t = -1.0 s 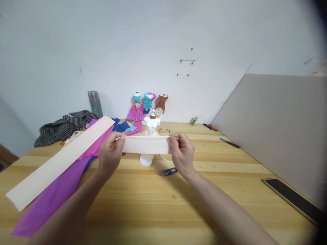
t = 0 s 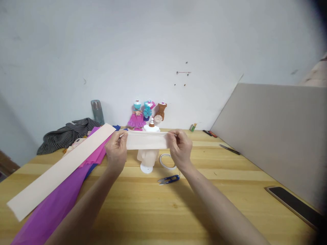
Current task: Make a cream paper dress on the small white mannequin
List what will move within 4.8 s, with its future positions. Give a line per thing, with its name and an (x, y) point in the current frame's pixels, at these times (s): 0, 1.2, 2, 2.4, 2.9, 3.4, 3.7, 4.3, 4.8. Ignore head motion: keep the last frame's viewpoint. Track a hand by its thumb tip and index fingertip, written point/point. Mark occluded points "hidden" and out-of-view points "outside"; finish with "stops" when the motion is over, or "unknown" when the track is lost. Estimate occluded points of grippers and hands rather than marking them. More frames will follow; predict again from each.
short cream paper strip: (147, 140) (149, 136) (149, 135) (148, 135) (149, 136) (150, 135) stops
left hand: (126, 134)/(127, 134) (132, 129)/(131, 131) (133, 128)/(133, 131) (128, 129)/(127, 132) (127, 128)/(127, 133) (126, 123)/(129, 132) stops
right hand: (170, 134)/(168, 138) (169, 128)/(169, 132) (168, 128)/(168, 130) (167, 130)/(167, 133) (167, 131)/(166, 135) (171, 127)/(167, 131) (170, 127)/(165, 132) (184, 124)/(170, 128) (178, 123)/(176, 137)

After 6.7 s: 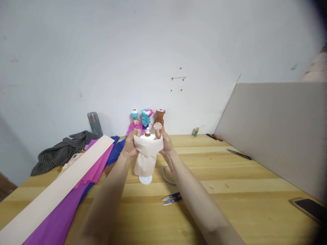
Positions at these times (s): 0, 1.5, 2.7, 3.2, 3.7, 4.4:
short cream paper strip: (148, 146) (146, 144) (144, 139) (147, 140) (148, 138) (152, 140)
small white mannequin with cream paper skirt: (146, 161) (146, 161) (143, 153) (144, 154) stops
left hand: (136, 127)/(135, 140) (126, 128)/(135, 138) unknown
right hand: (163, 127)/(160, 139) (157, 124)/(153, 134) (148, 127)/(147, 135) (143, 130)/(151, 136) (151, 128)/(156, 136) (168, 128)/(155, 133)

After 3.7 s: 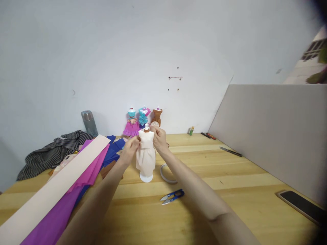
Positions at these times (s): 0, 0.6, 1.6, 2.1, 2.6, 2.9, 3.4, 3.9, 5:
small white mannequin with cream paper skirt: (146, 155) (147, 157) (148, 156) (149, 156) (150, 159) (150, 159) (151, 159) (150, 159) (150, 162)
left hand: (139, 139)/(143, 138) (149, 146)/(147, 141) (149, 146)/(148, 141) (149, 148)/(148, 141) (147, 150)/(148, 140) (147, 151)/(148, 138) (149, 150)/(148, 137) (147, 152)/(146, 138) (146, 153)/(147, 137)
right hand: (150, 127)/(155, 135) (167, 127)/(153, 133) (154, 141)/(156, 145) (158, 139)/(159, 143) (154, 141)/(155, 145) (150, 143)/(151, 145) (151, 144)/(155, 146) (152, 145)/(156, 146) (161, 135)/(160, 136)

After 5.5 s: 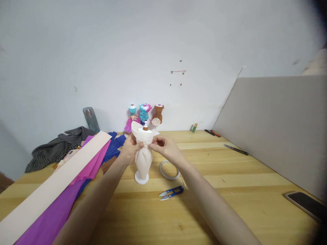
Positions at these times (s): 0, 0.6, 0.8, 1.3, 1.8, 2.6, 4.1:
left hand: (144, 144)/(142, 131) (144, 144)/(142, 132) (145, 143)/(142, 132) (145, 144)/(143, 132) (145, 146)/(144, 132) (137, 137)/(136, 132) (134, 138)/(136, 137)

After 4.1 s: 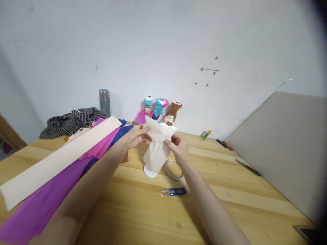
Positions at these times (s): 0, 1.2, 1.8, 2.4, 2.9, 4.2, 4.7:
left hand: (151, 129)/(151, 129) (151, 134)/(150, 127) (151, 137)/(153, 130) (153, 139)/(156, 129) (154, 139)/(156, 129) (158, 130)/(158, 136) (165, 138)/(163, 134)

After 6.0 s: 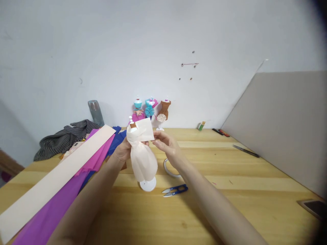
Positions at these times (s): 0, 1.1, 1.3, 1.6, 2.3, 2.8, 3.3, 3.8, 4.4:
short cream paper strip: (141, 133) (149, 141) (153, 140) (161, 132) (156, 130) stops
small white mannequin with cream paper skirt: (142, 155) (145, 160) (147, 159) (156, 153) (153, 151) stops
right hand: (154, 141)/(150, 137) (145, 153)/(144, 146) (147, 149)/(146, 139) (153, 138)/(153, 131) (165, 131)/(163, 132) (160, 136)/(160, 136) (158, 140)/(158, 138) (160, 136)/(161, 141) (160, 136)/(160, 139)

